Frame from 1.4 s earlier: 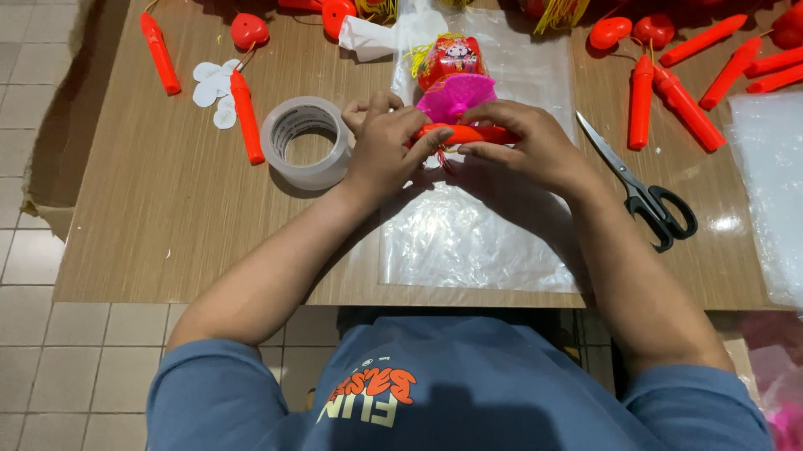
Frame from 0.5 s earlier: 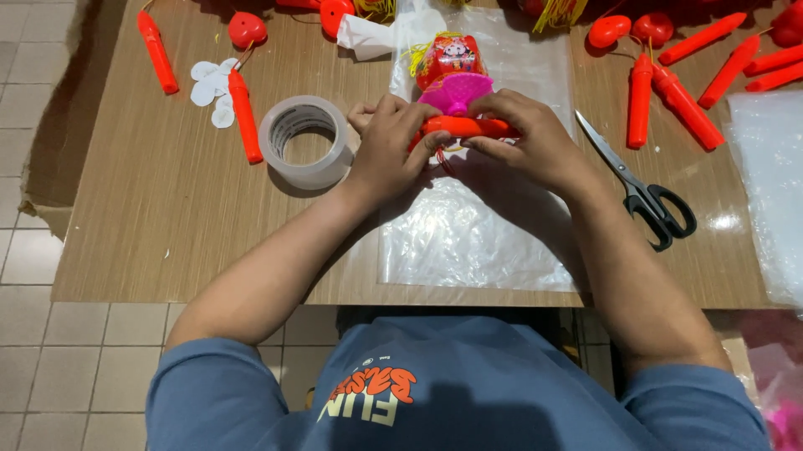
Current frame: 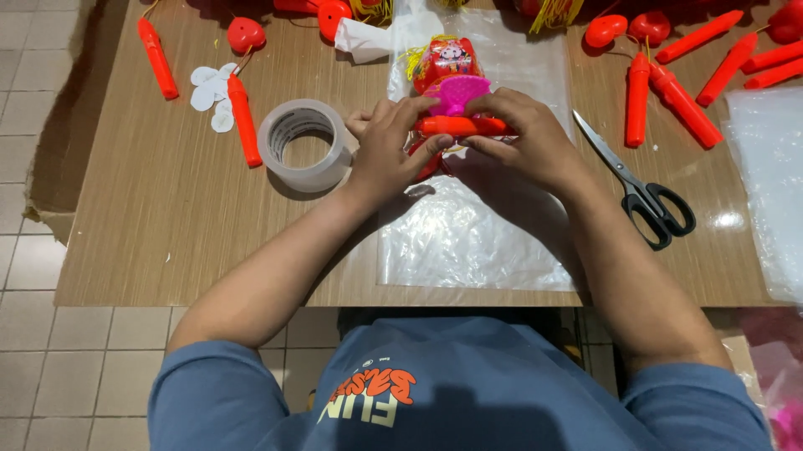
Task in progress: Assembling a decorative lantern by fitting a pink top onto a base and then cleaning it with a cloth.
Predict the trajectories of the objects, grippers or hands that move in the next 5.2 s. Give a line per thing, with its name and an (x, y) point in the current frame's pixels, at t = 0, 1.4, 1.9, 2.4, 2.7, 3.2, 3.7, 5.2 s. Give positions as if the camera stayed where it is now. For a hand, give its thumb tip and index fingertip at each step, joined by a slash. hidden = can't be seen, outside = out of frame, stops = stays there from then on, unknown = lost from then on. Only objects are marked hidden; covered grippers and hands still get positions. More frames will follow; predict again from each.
red tube lantern handle: (472, 125) (469, 120) (473, 115) (496, 100) (497, 95) (481, 102) (484, 108) (551, 107)
small red handle cap: (427, 125) (419, 127) (427, 122) (442, 135) (434, 115) (422, 104) (408, 90) (408, 90)
blue and white battery: hidden hidden hidden hidden hidden hidden (433, 137) (428, 169)
left hand: (453, 137)/(437, 105) (436, 121)/(433, 139) (442, 134)/(434, 112) (452, 147)/(443, 131) (449, 142)/(435, 95) (421, 122)/(419, 77) (392, 98)/(460, 108) (405, 102)/(471, 126)
right hand: (468, 144)/(461, 113) (465, 135)/(475, 116) (473, 127)/(479, 112) (493, 111)/(501, 97) (485, 104)/(499, 91) (484, 112)/(484, 92) (484, 116)/(479, 99) (530, 109)/(557, 85)

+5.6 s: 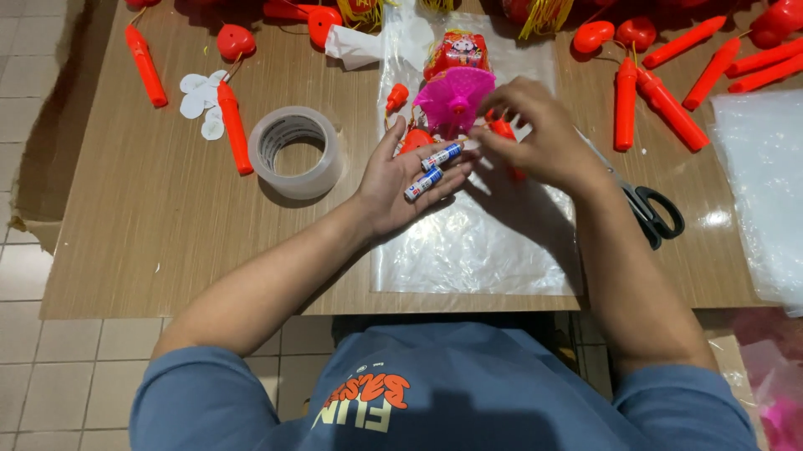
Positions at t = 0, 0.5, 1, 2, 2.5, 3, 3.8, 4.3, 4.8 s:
red tube lantern handle: (506, 140) (506, 140) (506, 140) (506, 140) (506, 140) (506, 140) (506, 140) (506, 140) (512, 119)
small red handle cap: (398, 96) (398, 96) (398, 96) (398, 96) (398, 96) (398, 96) (398, 96) (398, 96) (405, 76)
blue and white battery: (423, 184) (427, 190) (423, 185) (417, 183) (423, 177) (640, 44) (611, 84) (606, 89) (606, 89)
blue and white battery: (442, 157) (453, 156) (621, 32) (597, 76) stops
left hand: (406, 116)/(463, 145) (405, 121)/(467, 159) (410, 116)/(468, 153) (405, 114)/(465, 150) (398, 117)/(455, 138) (440, 148)/(448, 148) (415, 156)/(427, 142) (409, 147)/(406, 123) (403, 121)/(397, 90)
right hand: (473, 133)/(477, 117) (464, 165)/(450, 145) (605, 46)/(622, 39) (557, 55)/(581, 46) (424, 190)/(424, 172) (634, 47)/(654, 50) (605, 83)/(627, 84) (542, 112)/(566, 104) (509, 121)/(527, 122)

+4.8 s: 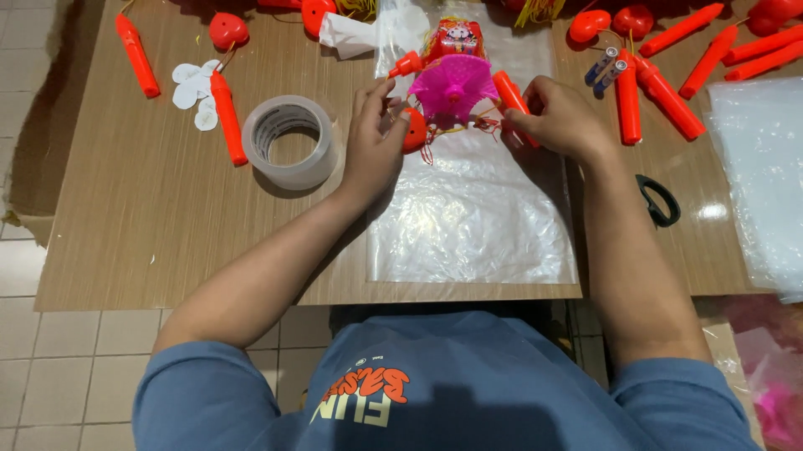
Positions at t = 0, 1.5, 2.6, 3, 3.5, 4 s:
red tube lantern handle: (516, 106) (489, 118) (483, 119) stops
small red handle cap: (405, 65) (423, 126) (422, 121) stops
left hand: (403, 112)/(397, 81) (431, 132)/(437, 122) (428, 129)/(434, 105) (425, 124)/(429, 104) stops
right hand: (510, 113)/(528, 114) (492, 137)/(493, 107) (502, 110)/(501, 130) (499, 120)/(497, 113) (508, 96)/(507, 129) (505, 106)/(509, 123)

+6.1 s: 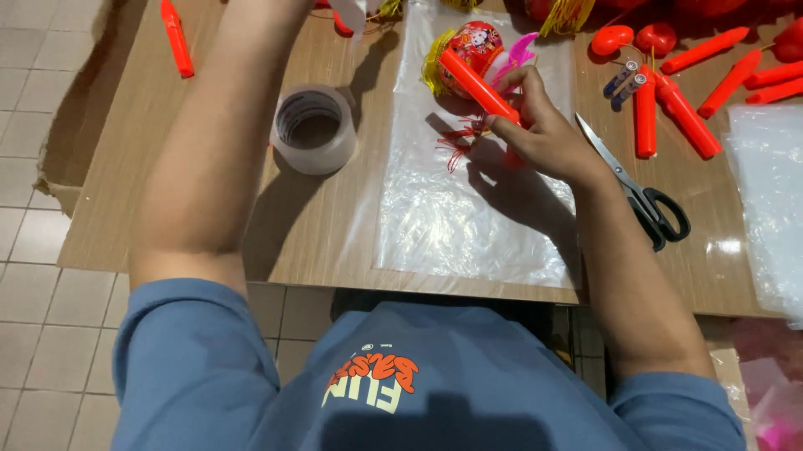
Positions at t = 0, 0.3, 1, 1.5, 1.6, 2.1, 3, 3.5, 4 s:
red tube lantern handle: (479, 88) (486, 100) (500, 144) (503, 147) (507, 135) (511, 116) (482, 153) (504, 132) (494, 116)
small red handle cap: hidden hidden hidden (548, 133) (560, 122) (543, 119) (531, 140) (537, 126) (561, 107)
white cloth: hidden (498, 18) (472, 149) (432, 195) (430, 188) (492, 143) (461, 140) (469, 126) (437, 91)
right hand: (489, 117)/(499, 95) (485, 116)/(491, 96) (487, 160)/(485, 145) (518, 159)/(510, 136) (533, 148)/(534, 127) (508, 124)/(510, 112) (502, 160)/(495, 140) (502, 134)/(504, 127) (523, 131)/(535, 101)

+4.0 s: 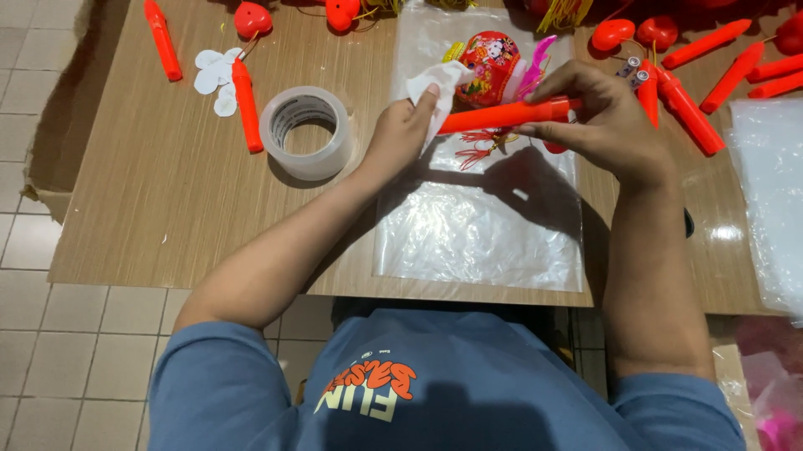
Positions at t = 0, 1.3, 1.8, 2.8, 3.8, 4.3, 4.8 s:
red tube lantern handle: (496, 118) (561, 51) (553, 74) (537, 87) (477, 147) (398, 87) (398, 87)
small red handle cap: (565, 108) (507, 116) hidden hidden (503, 215) (438, 83) (438, 83)
red heart ornament: (555, 144) (483, 156) (463, 164) (452, 156) (493, 190) (493, 190) (513, 164)
white cloth: (437, 93) (427, 71) (480, 114) (457, 99) (396, 47) (399, 45) (392, 46)
left hand: (434, 87)/(428, 133) (420, 94)/(426, 100) (450, 131)/(461, 109) (450, 104)/(464, 102) (388, 70)/(405, 97) (388, 69)/(393, 109) (386, 72)/(406, 66)
right hand: (526, 133)/(538, 102) (529, 97)/(514, 74) (498, 119)/(484, 99) (520, 101)/(510, 83) (477, 155)/(475, 165) (470, 159)/(462, 143) (499, 179)/(492, 163)

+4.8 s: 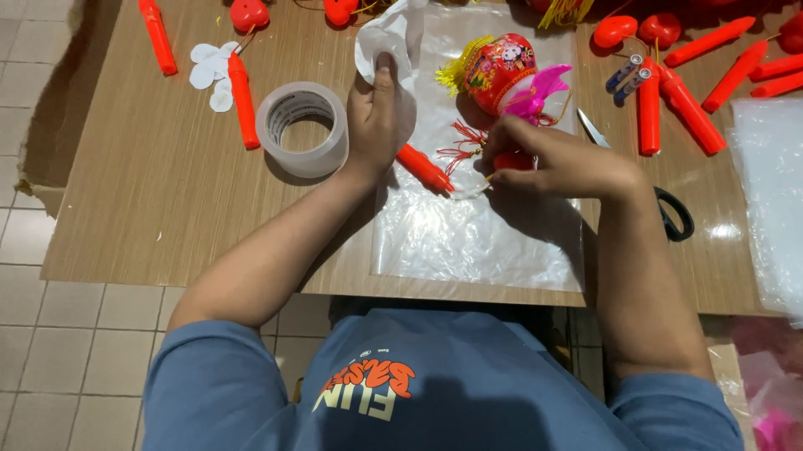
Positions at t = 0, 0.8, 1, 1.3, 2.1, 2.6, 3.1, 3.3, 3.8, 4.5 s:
red heart ornament: (512, 162) hidden hidden hidden hidden hidden (495, 119) (494, 123) (493, 135) (491, 150)
white cloth: (389, 40) (505, 138) (505, 125) (493, 124) (486, 137) (474, 143) (452, 116) (504, 133) (486, 102) (376, 16)
left hand: (384, 66)/(404, 60) (486, 157)/(507, 119) (482, 138)/(499, 98) (474, 145)/(487, 111) (480, 164)/(481, 116) (472, 138)/(456, 148) (461, 136)/(454, 97) (486, 145)/(505, 106) (476, 120)/(483, 76) (374, 30)/(373, 10)
right hand: (497, 176)/(491, 160) (555, 65)/(476, 86) (554, 66)/(480, 80) (538, 75)/(469, 81) (547, 73)/(473, 82) (474, 154)/(443, 142) (504, 92)/(470, 87) (528, 79)/(452, 87) (528, 79)/(447, 88) (483, 121)/(497, 114)

